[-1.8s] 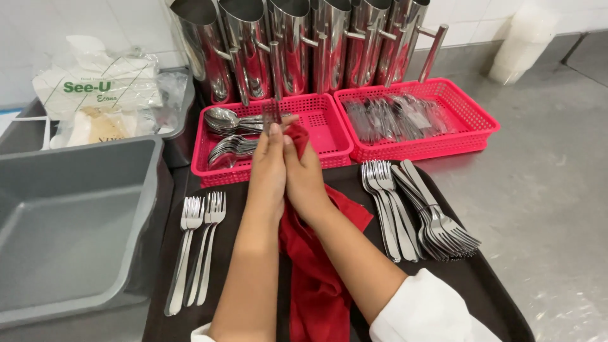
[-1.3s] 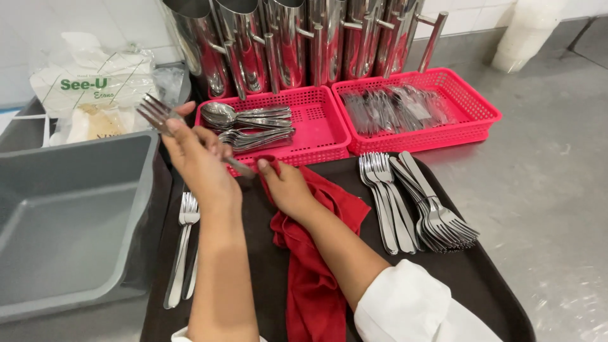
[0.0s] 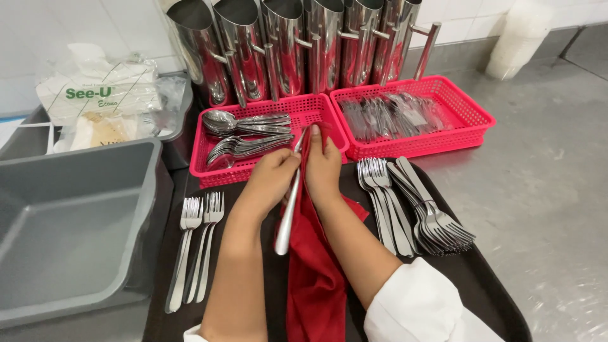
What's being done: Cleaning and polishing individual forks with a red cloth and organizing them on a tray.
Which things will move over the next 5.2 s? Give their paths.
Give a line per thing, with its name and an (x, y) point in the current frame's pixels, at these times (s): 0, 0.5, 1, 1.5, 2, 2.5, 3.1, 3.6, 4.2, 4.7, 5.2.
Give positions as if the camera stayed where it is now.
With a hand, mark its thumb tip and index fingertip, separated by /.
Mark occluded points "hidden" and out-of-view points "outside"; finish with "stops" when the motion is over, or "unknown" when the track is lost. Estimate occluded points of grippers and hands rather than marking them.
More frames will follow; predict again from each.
silver fork: (295, 181) (280, 180) (282, 178) (262, 166) (295, 161) (288, 161) (269, 150) (278, 157) (282, 158) (283, 166) (289, 159)
left hand: (297, 159)/(303, 168) (282, 153)/(284, 145) (280, 155)/(280, 150) (255, 137)/(251, 132) (292, 169)/(290, 169) (283, 174)/(285, 176) (268, 156)/(268, 163) (269, 160)/(271, 165) (280, 161)/(279, 162) (284, 171)/(286, 166) (288, 163)/(293, 173)
right hand: (315, 131)/(306, 140) (282, 144)/(285, 131) (290, 134)/(287, 138) (249, 162)/(252, 146) (305, 133)/(302, 139) (312, 133)/(311, 135) (285, 142)/(286, 142) (326, 133)/(317, 138) (298, 142)/(299, 145) (333, 134)/(318, 147) (351, 126)/(321, 130)

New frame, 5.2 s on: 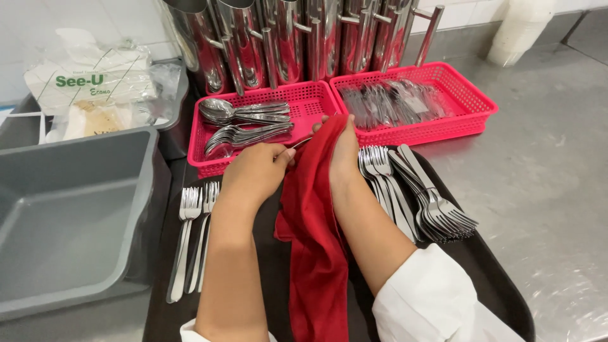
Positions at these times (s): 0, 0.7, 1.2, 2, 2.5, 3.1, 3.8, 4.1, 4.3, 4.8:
red cloth: (313, 230) (314, 229) (313, 228) (312, 241) (316, 228) (323, 224) (328, 221) (326, 219) (321, 229) (316, 250)
silver fork: (290, 149) (293, 153) (291, 152) (295, 137) (293, 141) (320, 155) (320, 152) (330, 146) (353, 134) (301, 135)
left hand: (289, 153)/(294, 163) (289, 158)/(292, 164) (291, 153)/(288, 170) (294, 141)/(291, 153) (284, 140)/(276, 161) (320, 153)/(316, 180) (316, 155)/(309, 179) (324, 149)/(321, 173) (331, 143)/(324, 167) (306, 113)/(305, 95)
right hand: (352, 115)/(322, 119) (353, 107)/(337, 138) (370, 109)/(343, 137) (319, 114)/(298, 132) (350, 109)/(320, 121) (382, 111)/(364, 124) (421, 88)/(379, 90) (400, 98)/(367, 95) (385, 101)/(355, 102) (313, 106)/(294, 107)

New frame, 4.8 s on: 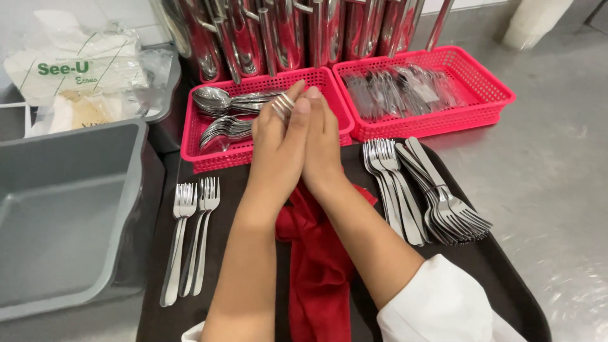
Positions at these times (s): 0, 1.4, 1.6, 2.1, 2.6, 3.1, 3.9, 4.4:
red cloth: (315, 252) (315, 234) (315, 248) (318, 247) (316, 256) stops
silver fork: (299, 128) (226, 139) (256, 141) (258, 147) (241, 149) (231, 151) (252, 148) (243, 147)
left hand: (305, 105)/(303, 85) (168, 97)/(214, 130) (196, 95)/(240, 129) (194, 102)/(239, 132) (167, 108)/(207, 138) (155, 116)/(195, 140) (187, 108)/(234, 136) (166, 106)/(218, 138)
right hand: (313, 96)/(292, 98) (365, 87)/(338, 108) (299, 97)/(300, 128) (273, 129)/(270, 146) (262, 119)/(272, 157) (272, 126)/(277, 168) (295, 103)/(293, 133) (282, 121)/(288, 160)

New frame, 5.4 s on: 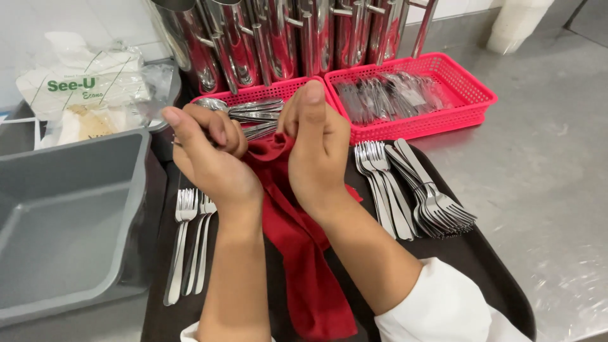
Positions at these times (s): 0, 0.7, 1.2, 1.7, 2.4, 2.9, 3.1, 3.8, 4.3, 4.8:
red cloth: (299, 237) (307, 240) (304, 224) (309, 227) (306, 245) (308, 244) (307, 240) (300, 243) (304, 249) (307, 240)
silver fork: (223, 144) (195, 152) (193, 152) (211, 149) (222, 154) (211, 152) (211, 150) (240, 153) (224, 146) (202, 154)
left hand: (168, 115)/(217, 142) (113, 143)/(142, 160) (99, 151)/(132, 162) (118, 127)/(151, 149) (154, 121)/(192, 148) (130, 119)/(182, 149) (124, 120)/(177, 150) (187, 99)/(226, 156) (143, 116)/(196, 147) (93, 147)/(154, 156)
right hand: (315, 92)/(292, 138) (241, 168)/(246, 122) (288, 152)/(254, 83) (272, 160)/(284, 173) (245, 149)/(258, 172) (261, 145)/(281, 173) (256, 133)/(270, 165) (259, 154)/(248, 165) (255, 143)/(267, 177) (293, 132)/(298, 165)

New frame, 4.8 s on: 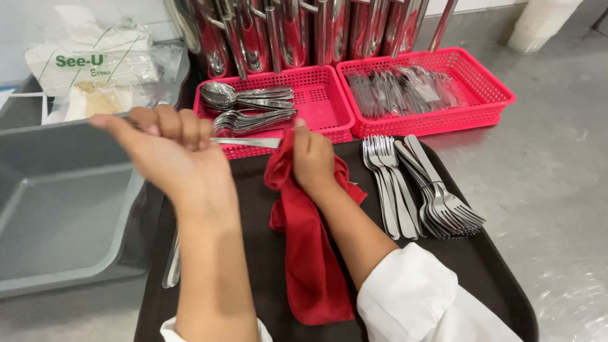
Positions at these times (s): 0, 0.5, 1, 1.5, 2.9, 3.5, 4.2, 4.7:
red cloth: (307, 233) (310, 231) (319, 230) (316, 231) (314, 231) (301, 219) (309, 217) (307, 209)
silver fork: (204, 139) (293, 117) (319, 132) (314, 132) (321, 133) (276, 126) (300, 123) (292, 115)
left hand: (92, 124)/(155, 138) (231, 77)/(270, 78) (334, 111)/(332, 89) (317, 106)/(340, 122) (330, 134)/(326, 119) (281, 128)/(280, 121) (297, 128)/(303, 119) (288, 116)/(293, 112)
right hand: (299, 122)/(303, 156) (307, 90)/(299, 104) (342, 85)/(314, 117) (329, 75)/(322, 98) (333, 96)/(345, 108) (272, 120)/(276, 113) (323, 101)/(313, 114) (306, 108)/(306, 96)

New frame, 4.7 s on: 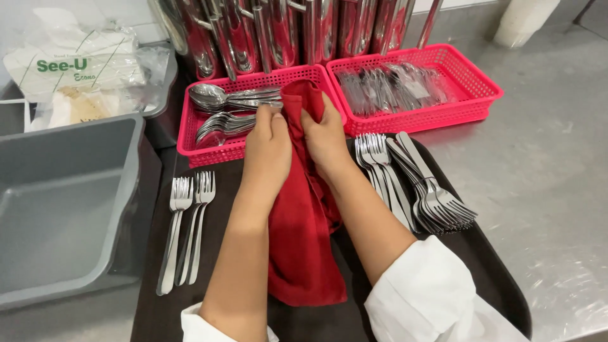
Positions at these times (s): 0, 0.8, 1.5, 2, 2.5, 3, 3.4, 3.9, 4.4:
red cloth: (300, 211) (299, 217) (306, 231) (297, 228) (297, 237) (297, 237) (303, 226) stops
silver fork: (283, 116) (282, 118) (304, 133) (258, 144) (268, 142) (352, 128) (382, 172) (390, 174) (391, 180)
left hand: (278, 117)/(284, 112) (286, 122)/(286, 117) (313, 132)/(297, 129) (263, 122)/(268, 123) (259, 113)/(256, 113) (322, 127)/(321, 129) (320, 179)/(304, 168) (324, 177)/(325, 167) (325, 177)/(328, 166)
right hand: (297, 109)/(296, 96) (297, 107)/(294, 106) (313, 107)/(314, 109) (290, 134)/(302, 127) (280, 102)/(264, 104) (351, 129)/(341, 113) (373, 155)/(369, 135) (382, 162)/(381, 133) (381, 164)/(376, 133)

